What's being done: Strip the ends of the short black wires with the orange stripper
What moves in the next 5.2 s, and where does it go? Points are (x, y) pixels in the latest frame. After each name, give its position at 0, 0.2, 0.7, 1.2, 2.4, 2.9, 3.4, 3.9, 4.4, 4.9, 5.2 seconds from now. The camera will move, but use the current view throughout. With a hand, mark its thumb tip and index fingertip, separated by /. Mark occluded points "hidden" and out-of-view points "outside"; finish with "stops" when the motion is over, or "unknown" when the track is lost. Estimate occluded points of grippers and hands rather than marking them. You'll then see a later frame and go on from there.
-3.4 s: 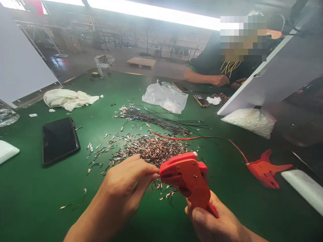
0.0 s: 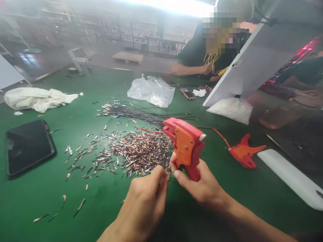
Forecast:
orange wire stripper: (187, 148) (194, 147) (183, 173) (182, 172) (180, 174) (178, 177) (177, 178) (179, 176) (189, 146) (191, 149) (186, 150)
short black wires: (169, 174) (153, 163) (140, 161) (144, 163) (128, 171) (130, 174) (129, 173) (133, 167) (137, 161) (165, 175) (168, 176)
left hand: (163, 178)/(169, 189) (149, 168)/(152, 167) (131, 163)/(137, 165) (134, 165)/(141, 172) (142, 162)/(139, 180) (143, 166)/(138, 185) (141, 167)/(137, 185) (141, 162)/(142, 173) (132, 160)/(135, 169) (157, 172)/(159, 182) (159, 175)/(161, 185)
right hand: (171, 173)/(173, 168) (186, 182)/(178, 172) (194, 215)/(174, 210) (189, 212)/(173, 203) (190, 211)/(174, 209) (186, 212)/(178, 217) (183, 222)/(174, 211) (176, 199)/(182, 212) (183, 163)/(179, 172) (177, 172)/(176, 166) (174, 175)/(174, 169)

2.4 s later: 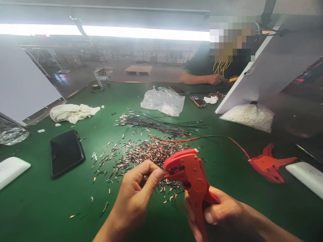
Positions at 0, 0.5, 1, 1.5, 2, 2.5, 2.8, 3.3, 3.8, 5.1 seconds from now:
orange wire stripper: (196, 184) (195, 186) (194, 188) (196, 186) (205, 155) (206, 158) (201, 160) (191, 172) (209, 177) (197, 176)
short black wires: (149, 177) (151, 179) (150, 179) (152, 173) (155, 168) (182, 183) (184, 185) (190, 189) (197, 190) (163, 164)
left hand: (161, 169)/(159, 186) (162, 173)/(158, 190) (160, 174)/(157, 190) (160, 170)/(161, 180) (151, 167)/(154, 176) (173, 180)/(176, 190) (175, 183)/(178, 193) (183, 198)/(190, 208) (188, 209)/(201, 211) (154, 169)/(160, 165)
right hand: (210, 222)/(193, 219) (206, 223)/(197, 227) (203, 232)/(193, 221) (195, 208)/(201, 224) (199, 173)/(196, 182) (194, 181)/(192, 175) (190, 184)/(191, 178) (193, 190)/(189, 183) (202, 191)/(196, 177) (213, 221)/(191, 208)

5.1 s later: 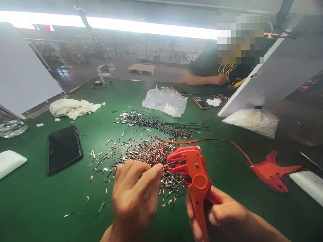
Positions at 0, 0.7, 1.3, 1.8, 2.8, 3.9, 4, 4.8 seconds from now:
orange wire stripper: (198, 181) (198, 183) (200, 185) (201, 185) (198, 187) (195, 187) (196, 186) (197, 192)
short black wires: (165, 167) (166, 170) (164, 170) (164, 169) (162, 171) (161, 176) (162, 175) (161, 178)
left hand: (155, 170)/(161, 168) (151, 171)/(165, 172) (152, 171)/(163, 171) (154, 169)/(162, 170) (156, 173)/(161, 173) (156, 174)/(161, 190) (156, 173)/(161, 187) (156, 175)/(164, 186)
right hand: (214, 230)/(191, 214) (207, 219)/(194, 224) (206, 224)/(204, 234) (203, 218)/(202, 231) (195, 209)/(208, 227) (196, 214)/(196, 224) (195, 212)/(195, 221) (197, 226)/(203, 235)

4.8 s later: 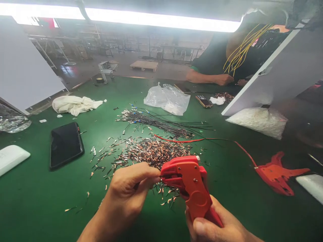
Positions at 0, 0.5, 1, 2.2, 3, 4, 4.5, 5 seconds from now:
orange wire stripper: (196, 193) (197, 193) (199, 194) (187, 184) (192, 176) (192, 183) stops
short black wires: (160, 177) (160, 177) (160, 178) (159, 166) (154, 159) (158, 166) (158, 168) (156, 168)
left hand: (154, 174)/(163, 185) (155, 174)/(163, 185) (157, 175)/(162, 186) (152, 170)/(158, 174) (149, 166)/(152, 165) (149, 172)/(156, 169) (151, 172)/(156, 173) (149, 168)/(155, 172)
right hand: (195, 228)/(201, 236) (196, 232)/(193, 236) (194, 228)/(200, 229) (190, 209)/(182, 226) (196, 202)/(178, 193) (196, 216)/(175, 201) (193, 210)/(174, 200) (194, 214)/(175, 202)

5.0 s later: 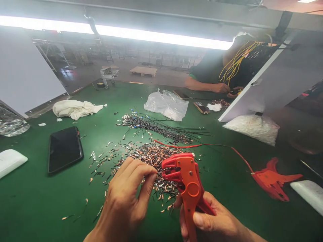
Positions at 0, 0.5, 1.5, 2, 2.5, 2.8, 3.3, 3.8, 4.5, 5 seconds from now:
orange wire stripper: (192, 188) (191, 192) (194, 196) (196, 193) (194, 198) (193, 199) stops
short black wires: (157, 173) (159, 178) (159, 179) (159, 180) (159, 183) (157, 186) (156, 190) (157, 189) (158, 181) (159, 179)
left hand: (151, 174)/(156, 177) (151, 176)/(157, 184) (152, 178)/(158, 184) (153, 179)/(159, 187) (154, 181)/(159, 192) (153, 184)/(157, 197) (153, 188)/(155, 203) (154, 186)/(154, 200) (154, 180)/(155, 190) (153, 179)/(157, 187)
right hand: (195, 220)/(175, 208) (197, 228)/(181, 224) outside/(201, 239) (194, 229)/outside outside outside outside outside unknown

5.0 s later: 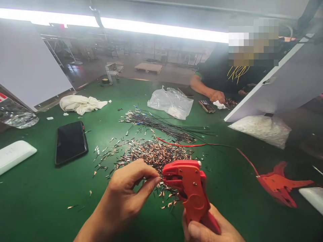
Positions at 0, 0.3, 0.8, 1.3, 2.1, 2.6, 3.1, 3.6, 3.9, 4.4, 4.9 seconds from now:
orange wire stripper: (196, 200) (196, 200) (198, 200) (195, 194) (196, 197) (198, 198) (196, 192) (195, 196) (195, 202) (211, 175) hidden
short black wires: (160, 177) (160, 180) (160, 182) (160, 174) (160, 181) (160, 183) (153, 181) (158, 181) (158, 185) (155, 180) (162, 177)
left hand: (155, 176)/(159, 184) (156, 178)/(159, 187) (156, 180)/(158, 191) (154, 174)/(159, 180) (155, 180)/(160, 188) (157, 184)/(160, 189) (157, 182)/(159, 183) (156, 181)/(157, 193) (156, 185)/(152, 200) (155, 177)/(150, 193) (154, 176)/(159, 182)

